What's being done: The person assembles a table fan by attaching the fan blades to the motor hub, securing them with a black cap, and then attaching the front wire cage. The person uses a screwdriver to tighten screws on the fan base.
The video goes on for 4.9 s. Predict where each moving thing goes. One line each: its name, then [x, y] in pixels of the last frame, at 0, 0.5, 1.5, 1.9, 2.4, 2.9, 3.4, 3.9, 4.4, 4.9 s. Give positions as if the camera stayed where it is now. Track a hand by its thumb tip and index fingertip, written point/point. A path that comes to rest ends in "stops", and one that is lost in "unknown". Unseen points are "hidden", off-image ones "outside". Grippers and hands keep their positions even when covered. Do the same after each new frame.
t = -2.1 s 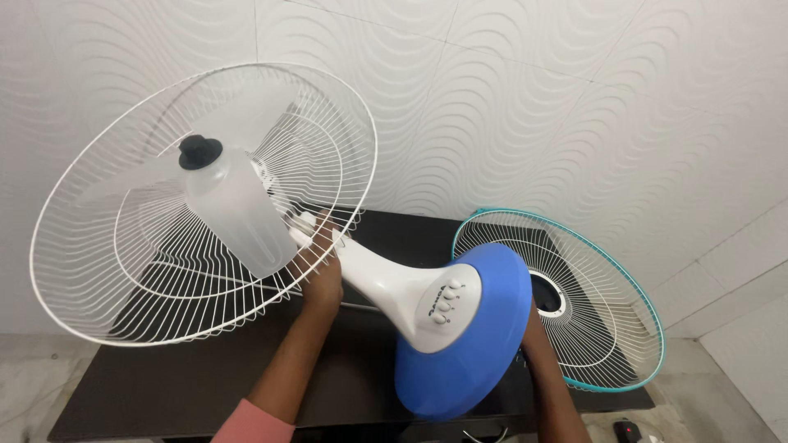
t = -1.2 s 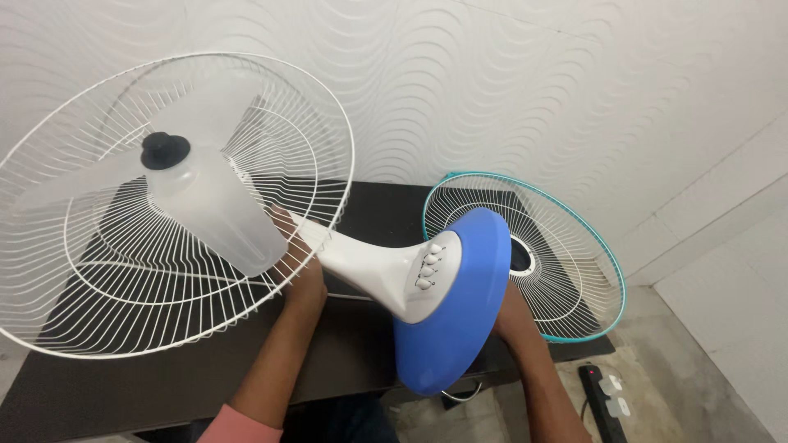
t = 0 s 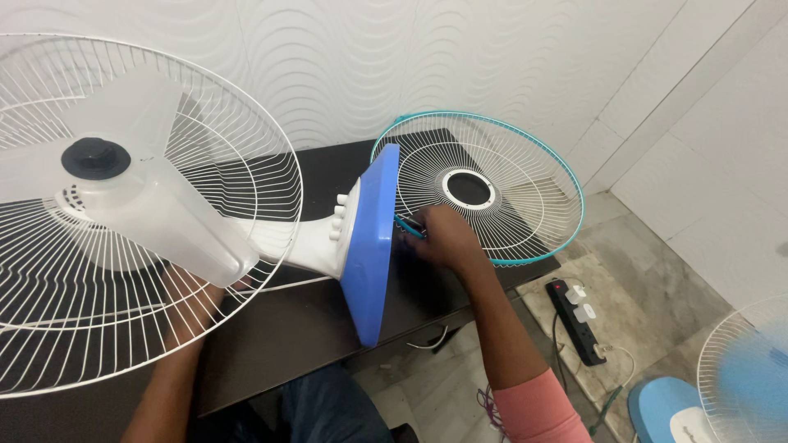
white table fan with blue base: [197, 231] [151, 219] stops
teal-rimmed wire fan cage: [474, 188] [474, 188] [474, 188] [474, 188] [461, 186] [470, 189] [502, 123] [475, 75] [304, 4] outside
small green screwdriver: [412, 226] [423, 223] [445, 215] [480, 213] [524, 222] [580, 233] [653, 248] [654, 238] [528, 219] [323, 216]
left hand: [217, 233]/[198, 227] [252, 280]/[223, 275] [229, 255]/[223, 235] [234, 277]/[209, 246] [344, 386]/[316, 339] [486, 265]/[495, 226] [518, 239]/[508, 245] [503, 224]/[490, 232] [342, 217]/[326, 229] outside
right hand: [407, 240]/[416, 234] [404, 241]/[419, 228] [422, 218]/[436, 215] [461, 206]/[471, 199] [546, 235]/[538, 255] [568, 240]/[549, 244] [641, 212]/[604, 217] [664, 177]/[600, 182] [516, 159]/[473, 161] [245, 206]/[286, 248]

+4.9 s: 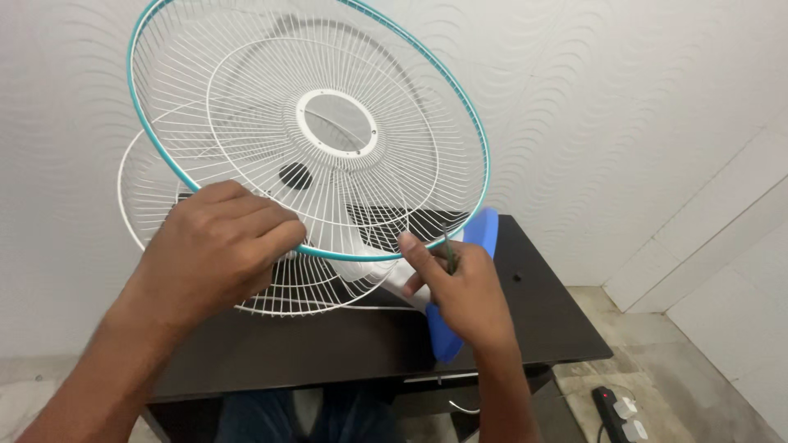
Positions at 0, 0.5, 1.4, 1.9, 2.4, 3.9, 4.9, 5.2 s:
teal-rimmed wire fan cage: [326, 123] [323, 103] [346, 180] [387, 120] [299, 167] [305, 173] [290, 183] [289, 184]
small green screwdriver: [449, 255] [480, 251] [502, 183] [512, 150] [457, 165] [457, 182] stops
left hand: [279, 233]/[282, 238] [241, 211]/[250, 217] [126, 193]/[89, 204] [107, 128]/[97, 74] [135, 116]/[142, 124] [180, 126]/[156, 82] [176, 146]/[127, 113] [166, 143]/[117, 119]
right hand: [404, 238]/[414, 275] [442, 264]/[439, 245] [494, 137]/[477, 109] [506, 126]/[496, 90] [431, 152]/[425, 167] [424, 181]/[411, 180] [429, 177]/[422, 173] [430, 173]/[424, 171]

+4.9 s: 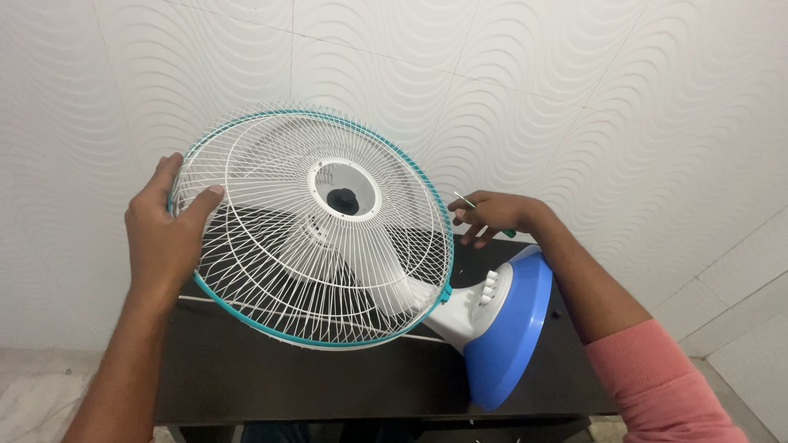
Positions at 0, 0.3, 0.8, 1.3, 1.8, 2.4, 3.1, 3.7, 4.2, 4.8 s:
white table fan with blue base: [373, 268] [373, 268] [373, 268] [373, 268] [379, 275] [394, 273] [392, 281] [396, 284] [400, 288] [398, 293]
small green screwdriver: [488, 218] [489, 217] [519, 186] [608, 261] [565, 328] [574, 352] [546, 339] [563, 348] [544, 343] [574, 335]
left hand: [219, 191]/[177, 158] [210, 188]/[169, 164] [214, 189]/[165, 148] [527, 387]/[509, 304] [532, 370]/[520, 277] [551, 360]/[525, 276] [540, 356]/[524, 278] [537, 357]/[519, 278] [535, 359]/[515, 279] [541, 369]/[510, 280]
right hand: [461, 214]/[454, 209] [461, 210]/[455, 207] [509, 188]/[501, 190] [574, 250]/[569, 255] [557, 318]/[552, 324] [560, 349]/[553, 330] [546, 338]/[549, 348] [550, 352]/[554, 340] [547, 345]/[544, 349] [568, 337]/[571, 329]

